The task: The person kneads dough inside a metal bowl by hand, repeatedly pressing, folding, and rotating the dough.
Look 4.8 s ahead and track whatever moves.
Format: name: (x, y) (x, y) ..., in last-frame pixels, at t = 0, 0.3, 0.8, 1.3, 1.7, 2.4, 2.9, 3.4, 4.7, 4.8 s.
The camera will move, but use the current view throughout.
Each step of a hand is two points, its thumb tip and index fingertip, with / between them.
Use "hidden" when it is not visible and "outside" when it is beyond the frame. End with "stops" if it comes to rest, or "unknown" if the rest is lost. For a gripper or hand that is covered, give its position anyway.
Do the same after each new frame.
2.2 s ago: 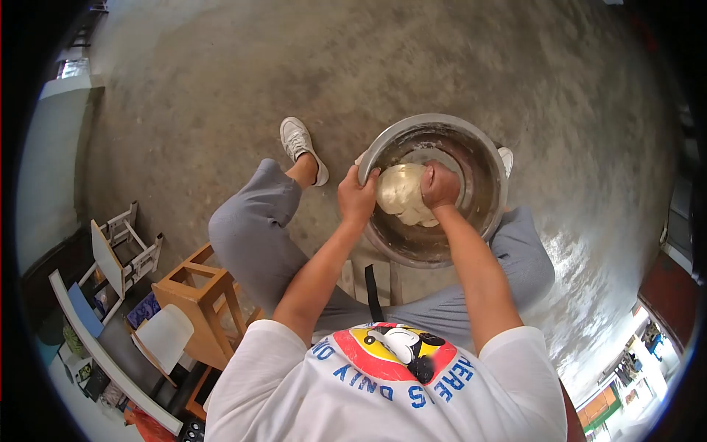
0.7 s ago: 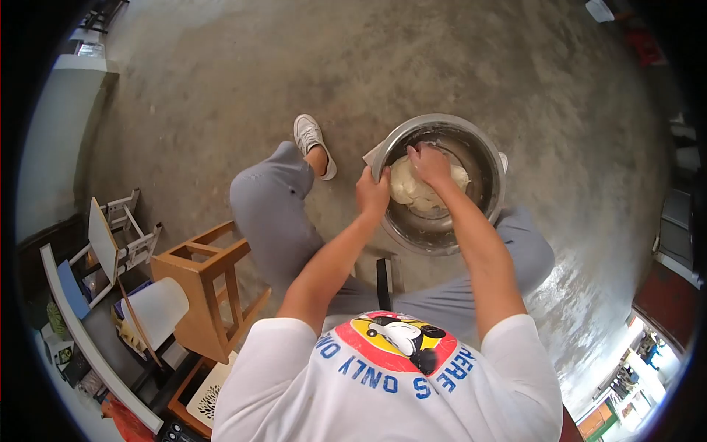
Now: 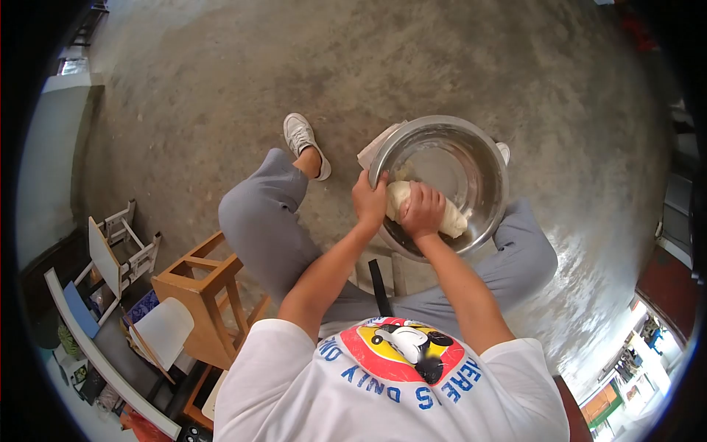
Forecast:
metal bowl: (437, 188) (439, 186) (430, 184) (430, 197) stops
lump of pale dough: (426, 209) (428, 190) (427, 217) (428, 230) (426, 213) (418, 202) (416, 205) (414, 230) (416, 215) (416, 224)
left hand: (385, 172)/(376, 177) (386, 172)/(378, 175) (375, 191)/(369, 198) (382, 167)/(371, 165) (384, 173)/(373, 171) (383, 171)/(374, 164) (383, 171)/(373, 168) (386, 172)/(375, 168) (392, 157)/(379, 161) (392, 156)/(378, 161)
right hand: (408, 201)/(412, 186) (412, 163)/(417, 161) (415, 186)/(419, 186) (407, 226)/(411, 217) (390, 199)/(393, 187) (436, 185)/(448, 170) (431, 207)/(454, 191) (425, 244)/(424, 216) (412, 211)/(422, 193) (416, 221)/(426, 207)

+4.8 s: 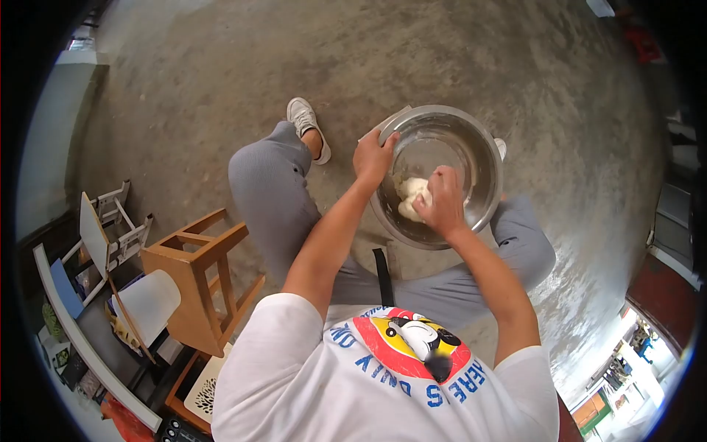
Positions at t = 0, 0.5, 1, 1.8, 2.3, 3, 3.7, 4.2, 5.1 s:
lump of pale dough: (419, 199) (429, 179) (422, 186) (426, 170) (419, 192) (426, 176) (444, 188) (434, 172) (443, 192)
right hand: (419, 196)/(429, 182) (395, 176)/(399, 161) (406, 171)/(407, 163) (409, 138)/(414, 141) (424, 182)/(427, 174) (412, 146)/(416, 150) (417, 200)/(415, 182) (395, 162)/(403, 160) (419, 198)/(422, 190)

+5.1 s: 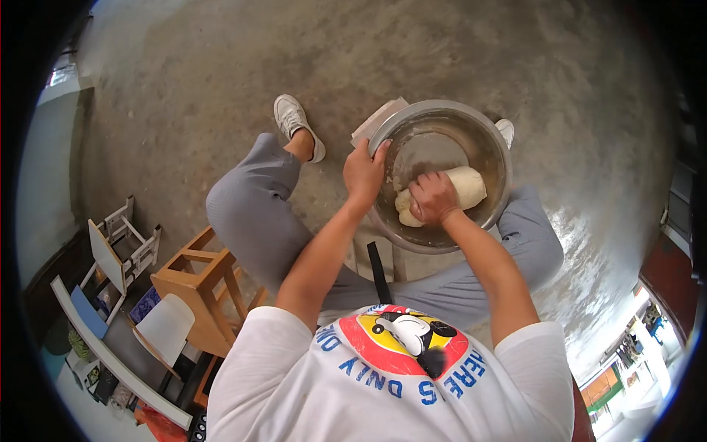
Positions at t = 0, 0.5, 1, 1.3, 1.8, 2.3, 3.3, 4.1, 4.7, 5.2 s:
lump of pale dough: (442, 194) (435, 179) (436, 184) (432, 197) (448, 198) (441, 207) (432, 214) (427, 179) (420, 193) (424, 176)
right hand: (415, 202)/(419, 193) (399, 159)/(410, 152) (449, 177)/(458, 167) (441, 213)/(458, 189) (453, 205)/(438, 193) (439, 220)/(435, 198) (428, 212)/(430, 194) (391, 163)/(397, 153) (400, 196)/(405, 173) (395, 156)/(403, 152)

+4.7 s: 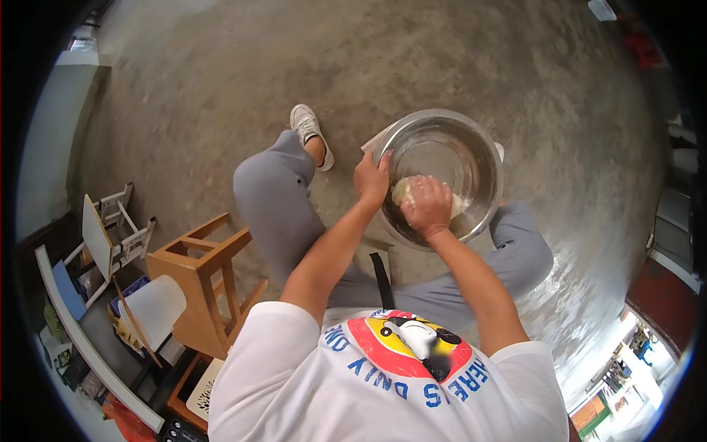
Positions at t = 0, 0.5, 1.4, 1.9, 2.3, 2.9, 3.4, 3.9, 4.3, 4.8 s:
lump of pale dough: (425, 198) (427, 185) (450, 172) stops
right hand: (408, 197)/(414, 177) (404, 164)/(411, 162) (410, 195)/(400, 173) (425, 221)/(409, 208) (410, 189)/(404, 167) (419, 204)/(406, 190) (430, 219)/(416, 207) (435, 226)/(424, 215) (454, 180)/(455, 163) (445, 191)/(451, 174)

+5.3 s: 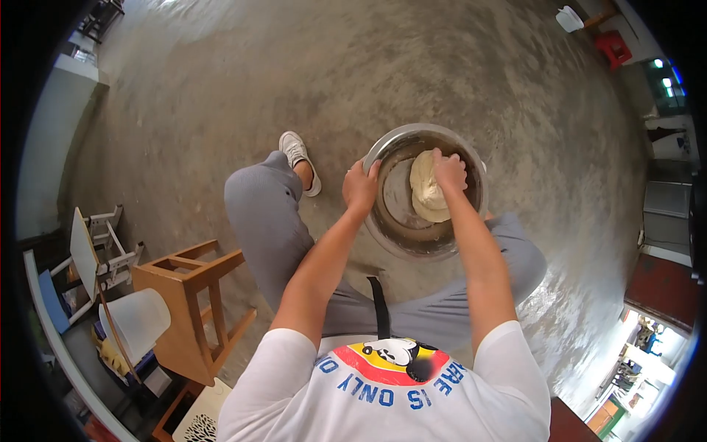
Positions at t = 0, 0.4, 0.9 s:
lump of pale dough: (434, 186) (431, 189) (401, 213)
right hand: (435, 153)/(453, 159) (419, 158)/(442, 157) (397, 190)/(404, 189)

